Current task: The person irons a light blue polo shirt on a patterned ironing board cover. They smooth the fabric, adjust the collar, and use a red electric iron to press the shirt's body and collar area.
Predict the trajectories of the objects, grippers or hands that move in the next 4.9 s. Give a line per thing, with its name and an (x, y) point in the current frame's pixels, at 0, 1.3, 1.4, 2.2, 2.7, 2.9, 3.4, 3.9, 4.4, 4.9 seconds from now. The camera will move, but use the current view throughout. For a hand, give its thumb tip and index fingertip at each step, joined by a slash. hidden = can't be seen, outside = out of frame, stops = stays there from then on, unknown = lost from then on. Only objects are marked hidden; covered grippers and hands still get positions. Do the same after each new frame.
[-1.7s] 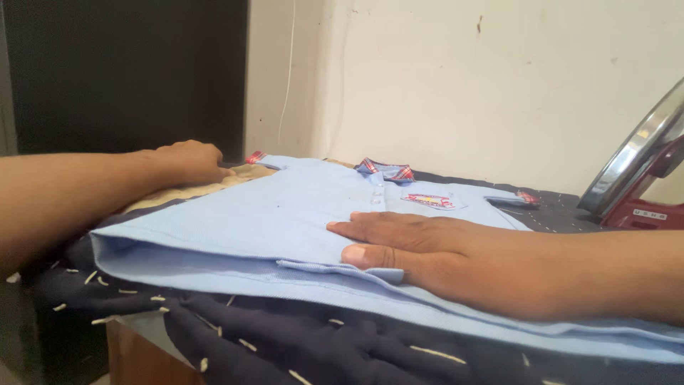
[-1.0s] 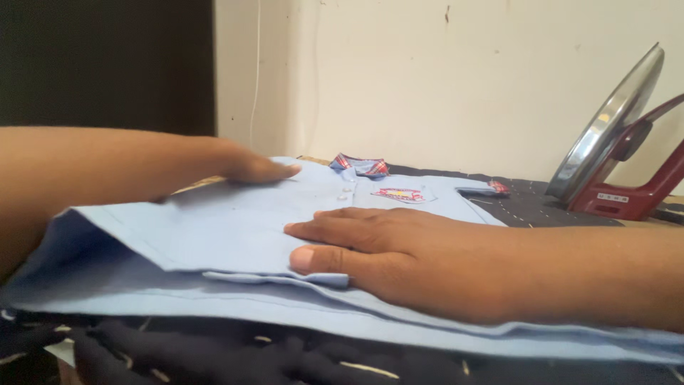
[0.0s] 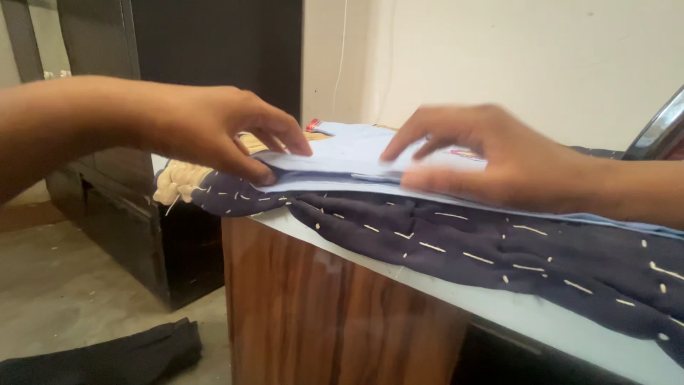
red electric iron: (663, 137) (663, 137) (663, 137) (663, 137) (663, 137) (663, 137) outside (668, 116) (473, 85) (417, 143)
left hand: (268, 184)/(306, 156) (322, 158)/(329, 153) (327, 162)/(339, 164) (420, 159)/(405, 157) (431, 161)/(409, 173) (432, 160)/(409, 172) (424, 159)/(400, 163) (382, 163)/(360, 166) (381, 158)/(357, 159) (379, 158)/(359, 163)
right hand: (419, 167)/(399, 158) (406, 176)/(405, 194) (404, 173)/(402, 186) outside outside outside outside (675, 84)/outside (453, 40)/(451, 43) (391, 106)/(385, 103)

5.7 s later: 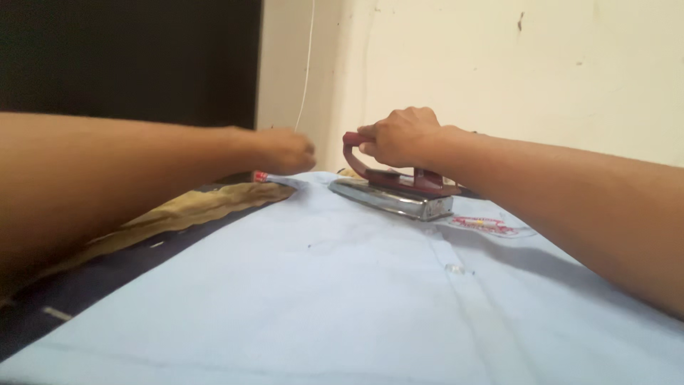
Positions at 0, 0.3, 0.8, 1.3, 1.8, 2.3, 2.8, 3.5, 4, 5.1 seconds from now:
red electric iron: (393, 185) (394, 180) (377, 176) (388, 175) (375, 174) (376, 177) (382, 176) (380, 174) (379, 175) (375, 166)
left hand: (315, 166)/(305, 171) (295, 181)/(282, 181) (289, 176)/(278, 179) (282, 178)/(268, 178) (273, 173)/(267, 175) (268, 171)/(260, 172) (266, 175)/(253, 178) (268, 173)/(254, 179) (262, 173)/(253, 175) (260, 174)/(253, 177)
right hand: (364, 147)/(361, 131) (383, 144)/(369, 131) (371, 143)/(355, 128) (390, 146)/(378, 142) (362, 138)/(358, 125) (363, 139)/(364, 132) (369, 139)/(368, 129) (363, 137)/(362, 128) (359, 134)/(365, 143) (346, 117)/(387, 145)

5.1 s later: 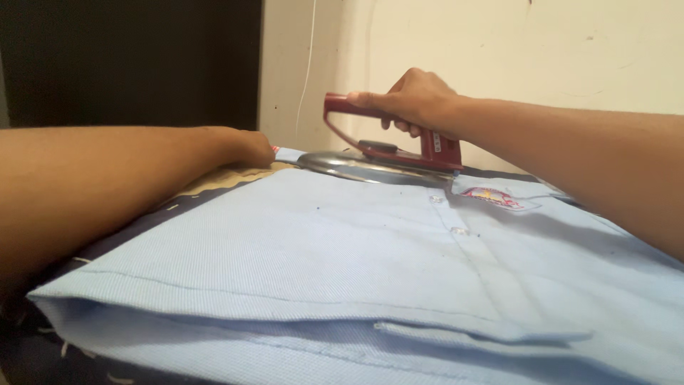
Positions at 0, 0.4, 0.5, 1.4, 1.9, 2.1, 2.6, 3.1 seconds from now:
red electric iron: (383, 150) (411, 159) (409, 157) (408, 111) (372, 94) (362, 133) (363, 147) (355, 155)
right hand: (355, 99)/(395, 128) (390, 111)/(392, 120) (392, 110)/(388, 119) (418, 93)/(405, 74) (394, 66)/(374, 61) (377, 111)/(354, 107) (380, 122)/(372, 125) (367, 124)/(346, 126)

